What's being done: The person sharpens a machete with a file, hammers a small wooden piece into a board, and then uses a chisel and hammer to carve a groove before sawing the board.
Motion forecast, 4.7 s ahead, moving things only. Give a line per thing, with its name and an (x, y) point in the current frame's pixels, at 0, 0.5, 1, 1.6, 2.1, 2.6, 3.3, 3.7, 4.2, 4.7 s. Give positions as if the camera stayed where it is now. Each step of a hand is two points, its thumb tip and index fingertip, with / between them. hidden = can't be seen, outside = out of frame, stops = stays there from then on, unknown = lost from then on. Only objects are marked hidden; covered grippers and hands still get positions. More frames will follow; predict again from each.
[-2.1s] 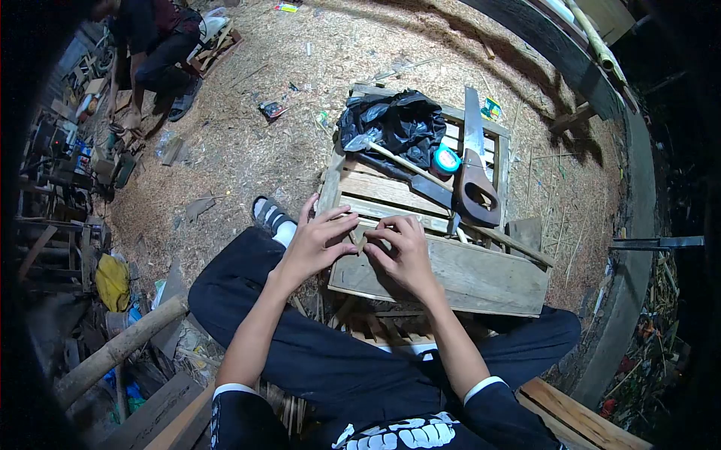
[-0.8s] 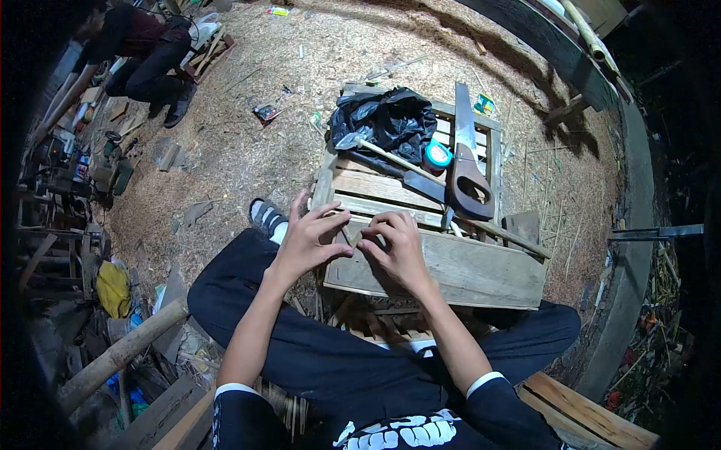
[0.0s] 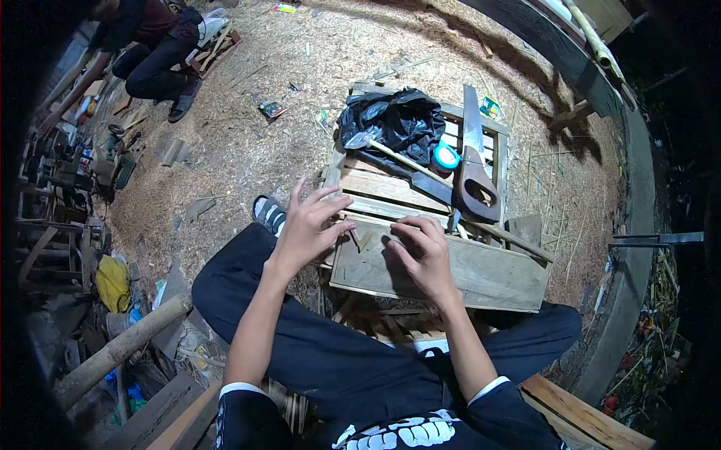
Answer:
small metal nail: hidden hidden hidden hidden hidden hidden hidden (388, 131) (408, 224) (449, 237)
left hand: (351, 226)/(350, 199) (365, 205)/(367, 182) (369, 201)/(370, 179) (367, 155)/(366, 121) (355, 158)/(353, 132) unknown
right hand: (393, 243)/(395, 225) (401, 246)/(405, 230) (419, 257)/(422, 243) (394, 156)/(393, 139) (375, 130)/(374, 126) (378, 136)/(381, 128) (386, 123)/(384, 116) (391, 134)/(392, 129) (408, 229)/(417, 210) (447, 245)/(456, 227)

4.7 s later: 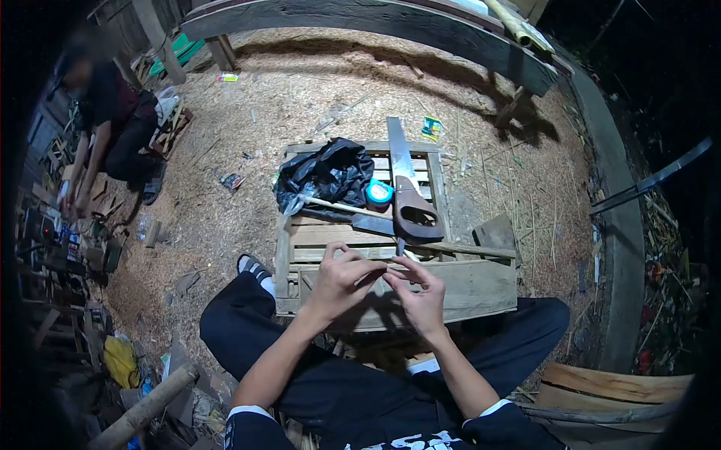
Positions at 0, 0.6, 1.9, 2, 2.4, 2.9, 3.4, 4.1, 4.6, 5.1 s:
hammer with wooden handle: (455, 247) (456, 246) (374, 281) (374, 281) (377, 281) (377, 283) (366, 297) stops
small metal nail: (386, 267) (381, 250) (316, 286) (316, 286) (320, 285) (321, 286) hidden hidden hidden hidden
left hand: (375, 276)/(382, 263) (373, 254)/(380, 246) (313, 288)/(312, 284) (314, 287)/(313, 284) (318, 286)/(318, 284) (317, 287)/(317, 283) (317, 293)/(314, 283) (317, 290)/(312, 289) stops
right hand: (387, 274)/(392, 255) (438, 251)/(441, 214) (364, 284)/(369, 271) (365, 285)/(370, 274) (370, 285)/(374, 274) (370, 285)/(374, 274) (358, 302)/(358, 286) (354, 301)/(349, 284) stops

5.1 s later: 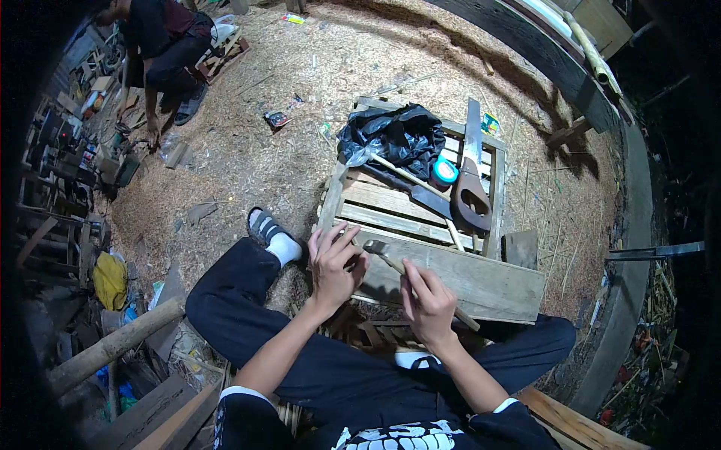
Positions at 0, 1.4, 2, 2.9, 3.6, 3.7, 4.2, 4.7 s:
hammer with wooden handle: (409, 276) (414, 274) (416, 274) (408, 284) (406, 289) (409, 295) stops
small metal nail: hidden hidden (366, 255) hidden hidden (362, 272) hidden hidden
left hand: (363, 255)/(357, 253) (366, 252)/(359, 248) (362, 259)/(353, 255) (356, 274)/(356, 269) (355, 273)/(351, 273) stops
right hand: (403, 278)/(403, 258) (408, 279)/(411, 255) (409, 274)/(411, 252) (402, 289)/(402, 268) (402, 293)/(399, 272) (403, 294)/(400, 275) (400, 301)/(397, 284) (404, 298)/(402, 281)

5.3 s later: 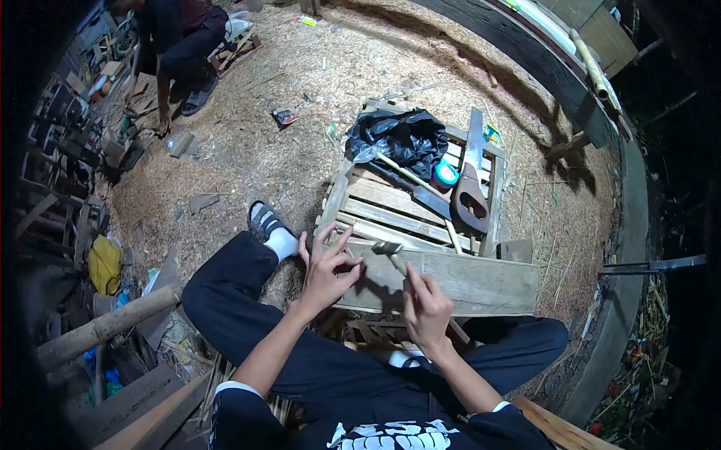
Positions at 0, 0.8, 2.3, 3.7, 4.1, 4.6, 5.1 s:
hammer with wooden handle: (413, 281) (411, 280) (411, 286) (400, 293) (418, 301) (416, 289) (400, 288)
right hand: (408, 284)/(408, 261) (407, 283)/(407, 262) (399, 291)/(399, 268) (401, 299)/(395, 274) (405, 301)/(410, 274) (408, 298)/(416, 264) (398, 299)/(395, 269)

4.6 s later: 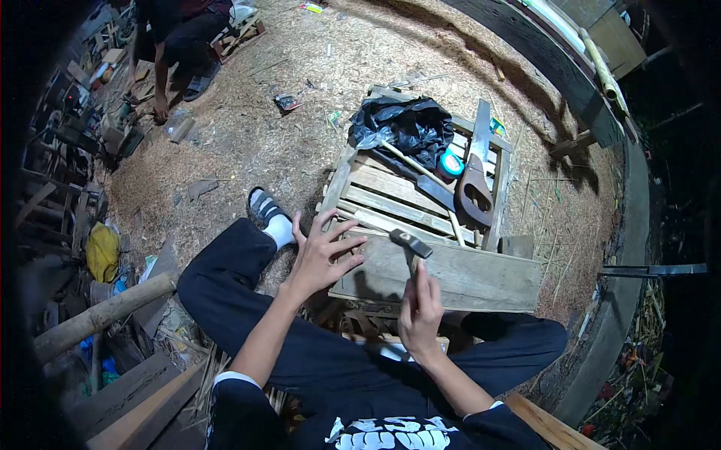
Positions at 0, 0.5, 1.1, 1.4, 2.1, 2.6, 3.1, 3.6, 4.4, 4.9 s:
hammer with wooden handle: (418, 281) (401, 280) (401, 280) (400, 279) (399, 281) (401, 276) (400, 286) (399, 292) (391, 291) (392, 291)
right hand: (409, 290)/(419, 255) (399, 291)/(397, 260) (398, 285)/(390, 257) (399, 285)/(390, 257) (403, 290)/(391, 253) (399, 285)/(392, 254) (398, 295)/(403, 263) (401, 301)/(413, 272) (389, 308)/(392, 272) (400, 302)/(404, 270)

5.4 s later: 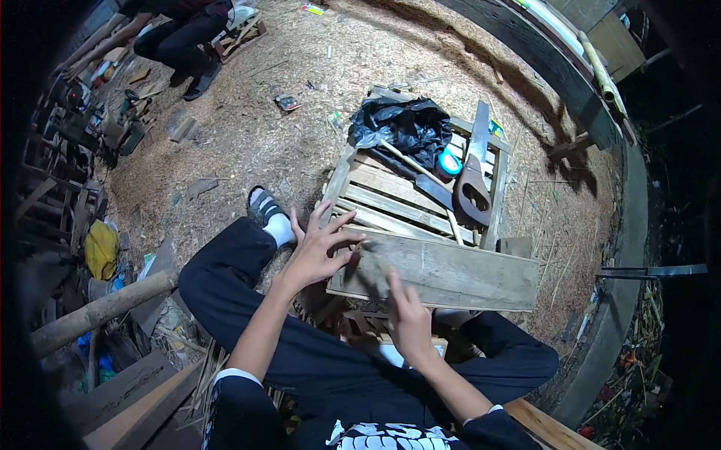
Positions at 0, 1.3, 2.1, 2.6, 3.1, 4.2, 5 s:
hammer with wooden handle: (394, 287) (392, 284) (389, 282) (391, 282) (422, 241) (417, 228) (416, 228)
left hand: (356, 256)/(360, 238) (351, 258)/(360, 237) (360, 261)/(356, 237) (355, 260)/(359, 235) (356, 260)/(354, 228) (359, 256)/(358, 239) (343, 232)/(346, 220)
right hand: (397, 298)/(407, 265) (395, 296)/(388, 265) (394, 293)/(386, 262) (394, 292)/(388, 259) (418, 245)/(422, 218) (412, 229)/(415, 209) (411, 230)/(414, 209)

